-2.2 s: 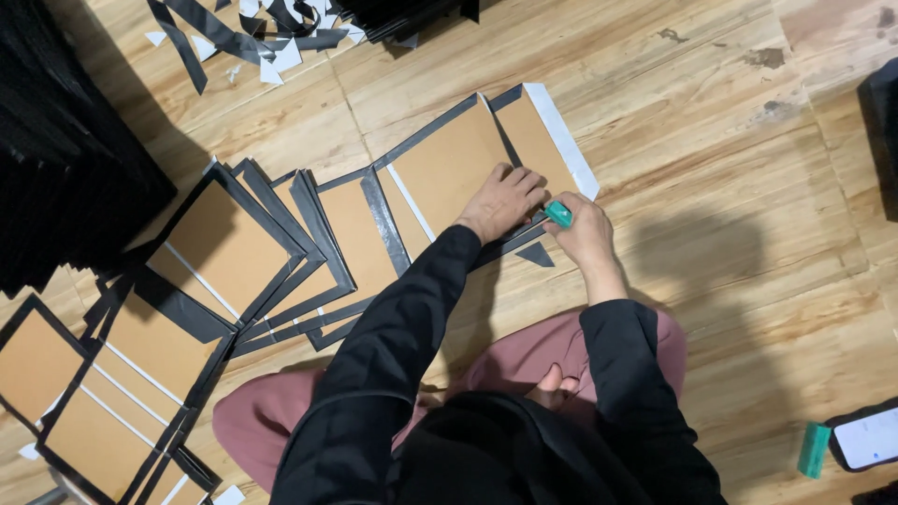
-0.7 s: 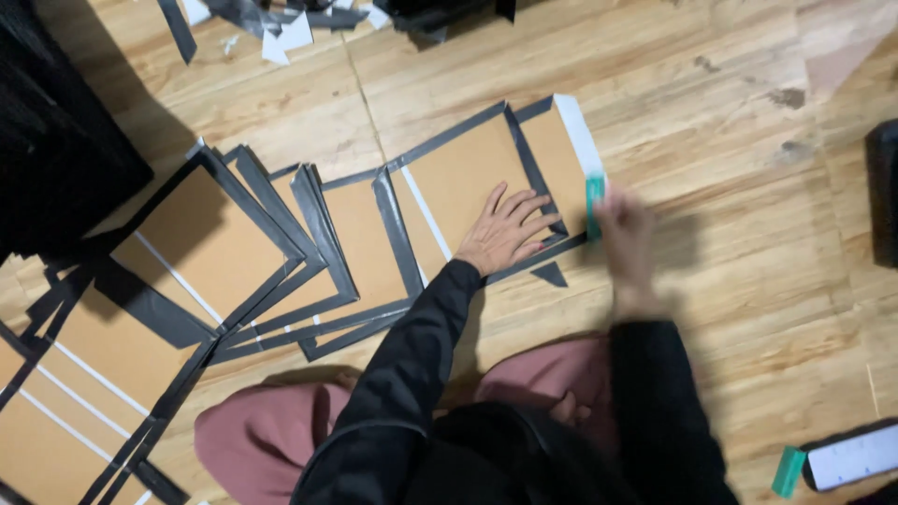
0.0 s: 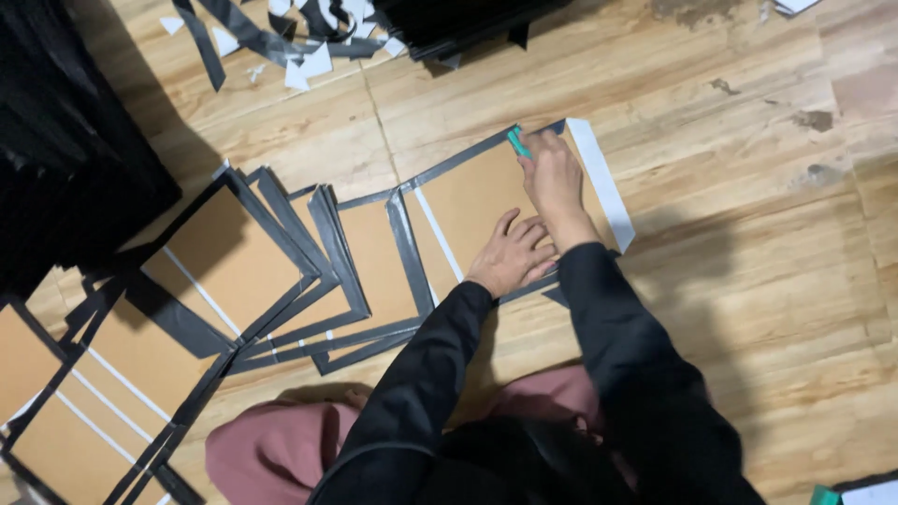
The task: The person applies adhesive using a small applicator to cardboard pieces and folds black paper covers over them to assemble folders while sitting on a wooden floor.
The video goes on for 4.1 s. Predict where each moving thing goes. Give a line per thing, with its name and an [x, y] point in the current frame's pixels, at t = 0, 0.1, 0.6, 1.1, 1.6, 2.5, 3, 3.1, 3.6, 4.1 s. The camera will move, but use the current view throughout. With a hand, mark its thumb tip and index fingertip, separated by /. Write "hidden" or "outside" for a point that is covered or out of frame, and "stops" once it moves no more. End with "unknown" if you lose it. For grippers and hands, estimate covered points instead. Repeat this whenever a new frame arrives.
small green applicator: [519, 143] [513, 165] [526, 186] [557, 196] [578, 236] [585, 251] [578, 267] [578, 273] [564, 254] [467, 295]
black-edged tan folder cover: [442, 224] [442, 224] [442, 224] [442, 224] [442, 224] [442, 224] [442, 224] [442, 224] [435, 237] [368, 267]
left hand: [554, 264]/[551, 250] [553, 264]/[552, 249] [555, 263]/[547, 253] [555, 267]/[547, 257] [559, 265]/[553, 253] [555, 267]/[545, 248] [556, 268]/[554, 240] [555, 268]/[557, 238] [476, 286]/[470, 252] [422, 306]/[413, 276]
right hand: [519, 161]/[519, 139] [518, 177]/[513, 156] [530, 201]/[527, 183] [552, 202]/[555, 188] [575, 246]/[579, 229] [587, 262]/[594, 253] [574, 271]/[575, 255] [571, 277]/[573, 260] [549, 250]/[571, 238] [456, 301]/[476, 281]

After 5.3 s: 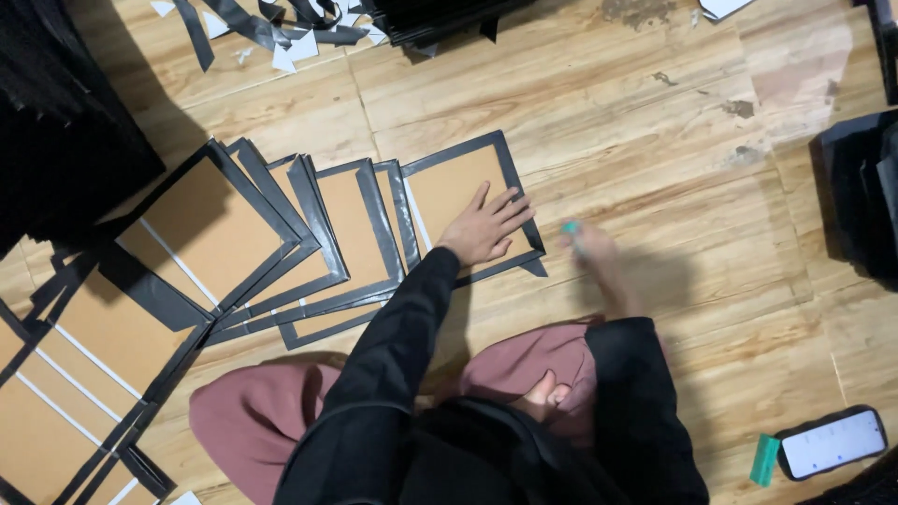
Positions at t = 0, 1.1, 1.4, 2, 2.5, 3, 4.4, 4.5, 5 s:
small green applicator: [572, 231] [532, 259] [531, 209] [590, 283] stops
bunch of black-edged tan folder covers: [255, 264] [255, 264] [255, 264] [230, 267] [222, 287] [327, 254] [338, 280] [341, 282] [371, 249]
left hand: [507, 241]/[534, 210] [505, 237]/[516, 215] [504, 239]/[517, 208] [162, 275]/[118, 267] [155, 357]/[99, 352] [288, 332]/[280, 288] [161, 388]/[161, 392] [84, 448]/outside [279, 336]/[252, 313]
right hand: [576, 230]/[564, 226] [539, 265]/[537, 253] [522, 222]/[536, 197] [347, 196]/[344, 179] [234, 193]/[262, 171] [398, 194]/[422, 173] [254, 354]/[297, 329] [282, 377]/[273, 348] [424, 304]/[405, 254]

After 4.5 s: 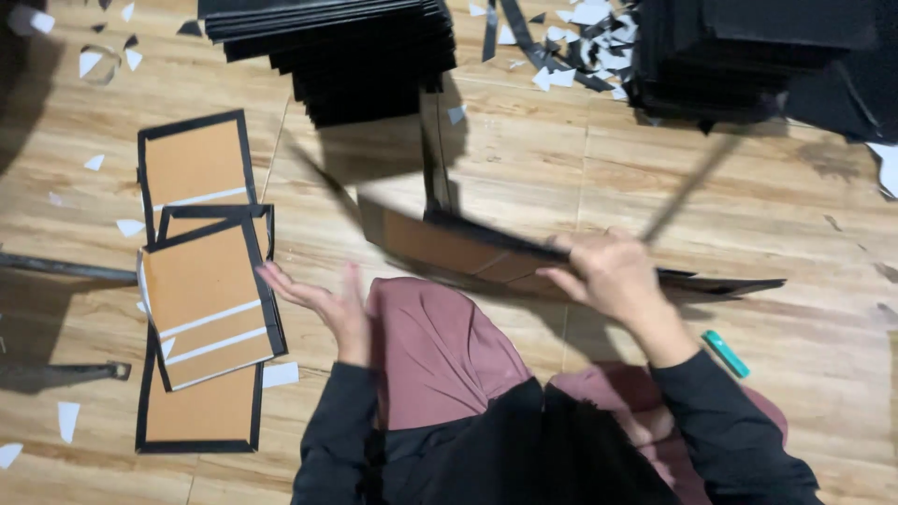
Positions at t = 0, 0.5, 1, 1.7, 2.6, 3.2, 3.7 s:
bunch of black-edged tan folder covers: [512, 255] [550, 264] [581, 264] [502, 258] [444, 240] [470, 244] [488, 234]
left hand: [355, 260]/[268, 262] [510, 257]/[511, 227] [514, 260]/[516, 227] [468, 267]/[469, 224] [196, 193]/[201, 172] [289, 227]/[291, 181] [352, 243]/[314, 213]
right hand: [546, 275]/[554, 250] [629, 287]/[642, 240] [760, 274]/[824, 228] [600, 272]/[619, 240] [599, 269]/[602, 240] [597, 271]/[614, 235] [615, 267]/[642, 238]

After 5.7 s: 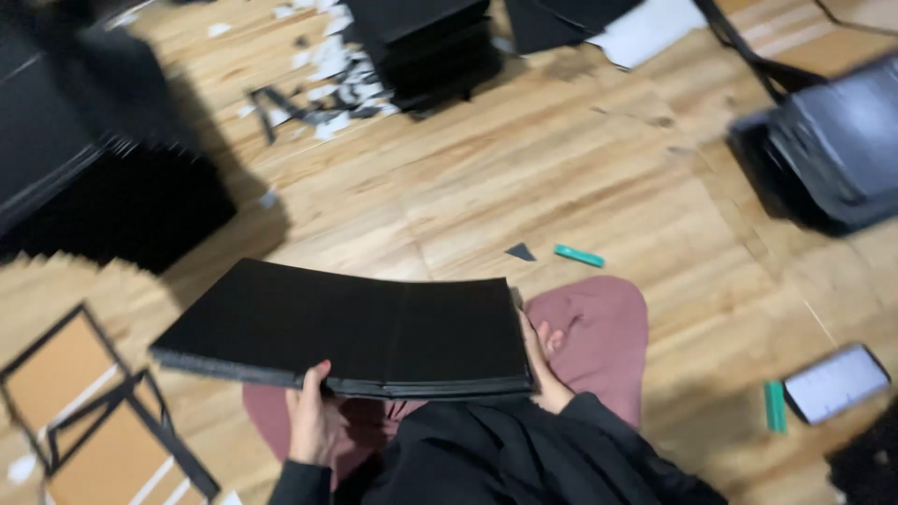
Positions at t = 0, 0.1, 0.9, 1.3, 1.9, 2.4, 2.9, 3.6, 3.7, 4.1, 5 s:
bunch of black-edged tan folder covers: [358, 331] [370, 320] [122, 106] [18, 136] [7, 123] stops
bunch of plain black covers: [414, 14] [414, 14] [414, 14] [414, 14] outside [399, 1] [377, 57] [315, 243] [338, 261] [354, 241] [737, 153]
left hand: [325, 364]/[315, 351] [339, 354]/[328, 332] unknown
right hand: [518, 338]/[517, 315] [564, 320]/[542, 316] [166, 69]/[172, 55] [32, 137]/[79, 122] outside [449, 20]/[474, 16] [434, 153]/[454, 149] [308, 207]/[261, 169] [314, 261]/[302, 226] [363, 249]/[374, 194] outside

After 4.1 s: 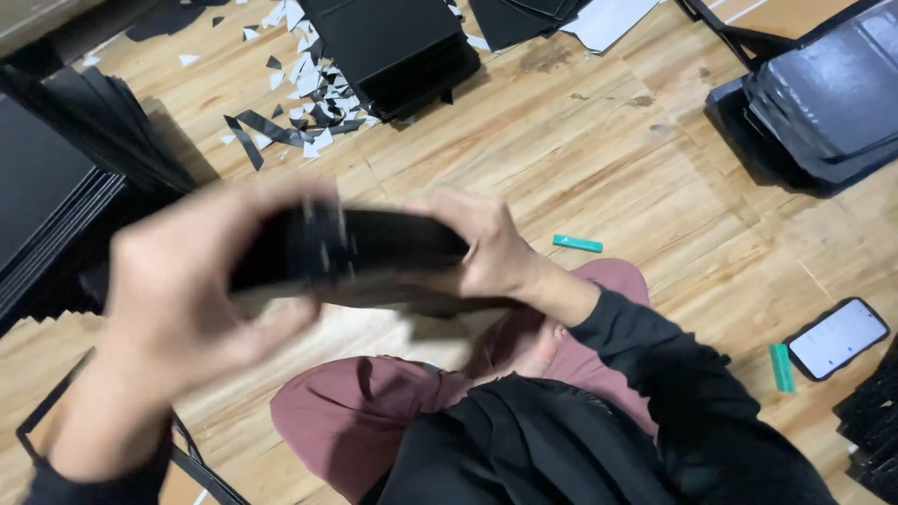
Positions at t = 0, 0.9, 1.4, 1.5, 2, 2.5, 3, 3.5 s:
bunch of plain black covers: [379, 260] [726, 129] [788, 222] [856, 178] [897, 82] [845, 85] [845, 85] hidden
left hand: [314, 288]/[319, 192] [511, 180]/[560, 211] [638, 243]/[642, 254] [688, 189]/[689, 191] [707, 96]/[692, 103] [500, 268]/[498, 247] [440, 230]/[430, 215] [382, 251]/[380, 237]
right hand: [400, 272]/[403, 220] outside outside outside outside [849, 107]/[891, 100] [577, 97]/[581, 101] [365, 156]/[370, 159]

